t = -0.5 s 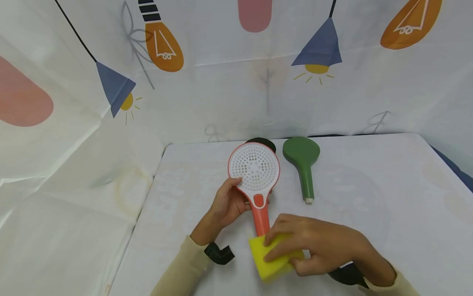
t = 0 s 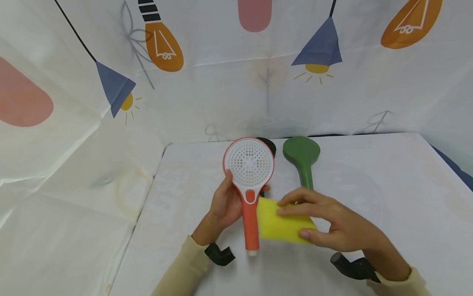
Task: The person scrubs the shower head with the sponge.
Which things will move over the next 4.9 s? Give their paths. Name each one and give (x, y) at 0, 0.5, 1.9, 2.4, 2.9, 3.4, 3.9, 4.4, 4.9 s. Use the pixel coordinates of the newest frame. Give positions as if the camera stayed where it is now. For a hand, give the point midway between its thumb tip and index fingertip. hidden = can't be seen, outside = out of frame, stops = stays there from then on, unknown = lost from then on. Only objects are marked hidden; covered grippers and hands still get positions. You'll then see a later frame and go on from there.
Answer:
red shower head: (250, 187) (246, 189) (258, 186) (253, 186) (252, 179) (250, 178) (254, 181) (266, 194) (269, 172)
yellow sponge: (285, 222) (275, 194) (287, 170) (276, 178) (265, 206) (276, 249) (285, 201) (280, 178) (273, 193)
left hand: (242, 167) (245, 173) (252, 181) (245, 177) (240, 173) (238, 170) (244, 172) (256, 178) (257, 178)
right hand: (291, 227) (280, 205) (288, 185) (279, 192) (272, 219) (288, 257) (291, 209) (282, 192) (276, 207)

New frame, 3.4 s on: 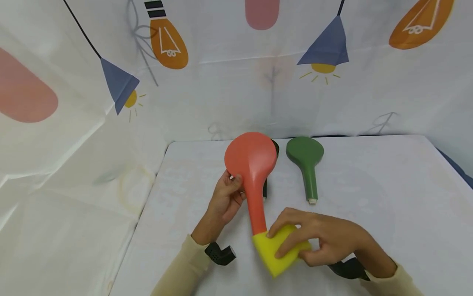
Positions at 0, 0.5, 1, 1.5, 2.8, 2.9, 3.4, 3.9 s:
red shower head: (254, 178) (258, 181) (270, 194) (274, 172) (263, 186) (262, 186) (265, 190) (257, 182)
yellow sponge: (280, 250) (291, 202) (285, 179) (278, 193) (279, 275) (279, 277) (291, 175) (276, 189)
left hand: (243, 169) (248, 172) (260, 178) (261, 178) (248, 169) (247, 169) (252, 172) (245, 168)
right hand: (292, 259) (296, 210) (287, 193) (280, 207) (283, 287) (286, 289) (294, 183) (276, 200)

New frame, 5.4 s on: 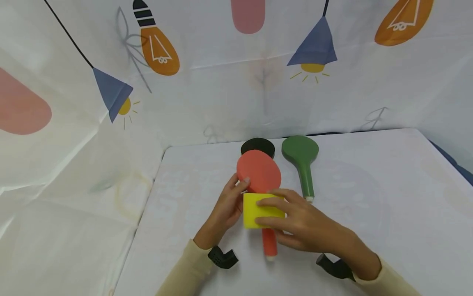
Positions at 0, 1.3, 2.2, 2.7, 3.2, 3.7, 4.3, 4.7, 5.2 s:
red shower head: (262, 188) (246, 178) (220, 170) (219, 169) (220, 168) (216, 168) (216, 167) (213, 164) (213, 164)
yellow sponge: (263, 210) (262, 246) (286, 197) (300, 169) (304, 164) (303, 164) (302, 166) stops
left hand: (249, 174) (230, 165) (207, 162) (204, 161) (206, 161) (205, 160) (204, 160) (200, 159) (234, 163)
right hand: (267, 230) (271, 265) (293, 208) (306, 179) (309, 172) (308, 173) (307, 175) stops

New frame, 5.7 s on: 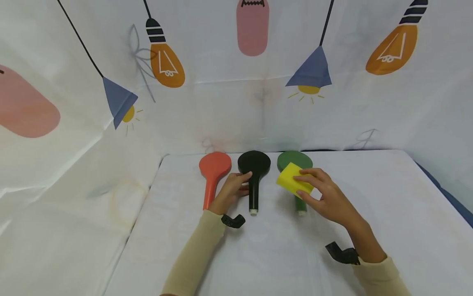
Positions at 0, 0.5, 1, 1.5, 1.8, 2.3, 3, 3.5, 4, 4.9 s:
yellow sponge: (295, 179) (295, 181) (295, 175) (291, 170) (282, 176) (276, 183) (297, 170) (325, 157) (330, 156) (270, 188)
black shower head: (254, 174) (254, 179) (261, 177) (264, 177) (267, 177) (270, 180) (276, 191) (282, 194) (281, 193) (277, 189)
left hand: (248, 176) (251, 180) (256, 179) (262, 179) (263, 180) (264, 185) (271, 194) (273, 200) (272, 198) (271, 195)
right hand: (299, 189) (299, 190) (301, 186) (295, 183) (285, 190) (276, 199) (299, 183) (325, 166) (334, 168) (271, 206)

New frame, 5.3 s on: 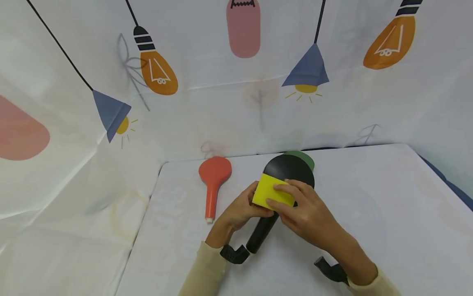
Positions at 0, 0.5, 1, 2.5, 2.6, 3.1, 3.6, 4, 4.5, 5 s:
yellow sponge: (273, 193) (291, 177) (336, 156) (285, 186) (285, 186) (289, 185) (320, 161) (286, 182) (294, 176) (315, 164)
black shower head: (280, 196) (282, 203) (288, 200) (284, 191) (284, 192) (277, 186) (281, 192) (279, 202) (285, 203) (279, 188)
left hand: (275, 201) (278, 206) (281, 206) (279, 198) (279, 198) (272, 193) (274, 196) (279, 198) (284, 205) (272, 194)
right hand: (277, 210) (293, 192) (331, 166) (290, 197) (288, 197) (293, 194) (323, 169) (289, 196) (295, 188) (319, 173)

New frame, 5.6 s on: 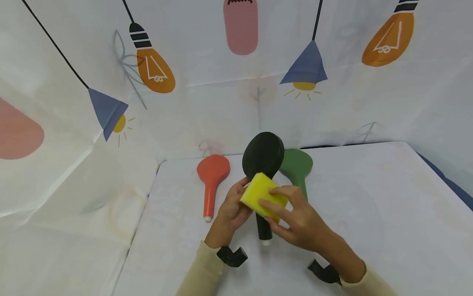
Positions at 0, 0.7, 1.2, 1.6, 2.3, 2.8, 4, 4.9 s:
yellow sponge: (263, 197) (279, 194) (315, 170) (312, 164) (312, 166) (320, 163) (339, 163) (324, 167)
black shower head: (263, 169) (272, 172) (277, 188) (266, 175) (274, 179) (279, 181) (281, 184) (286, 191)
left hand: (258, 184) (264, 193) (268, 196) (265, 184) (272, 188) (273, 197) (272, 195) (274, 199)
right hand: (268, 213) (285, 212) (323, 185) (323, 166) (320, 164) (329, 166) (348, 166) (330, 174)

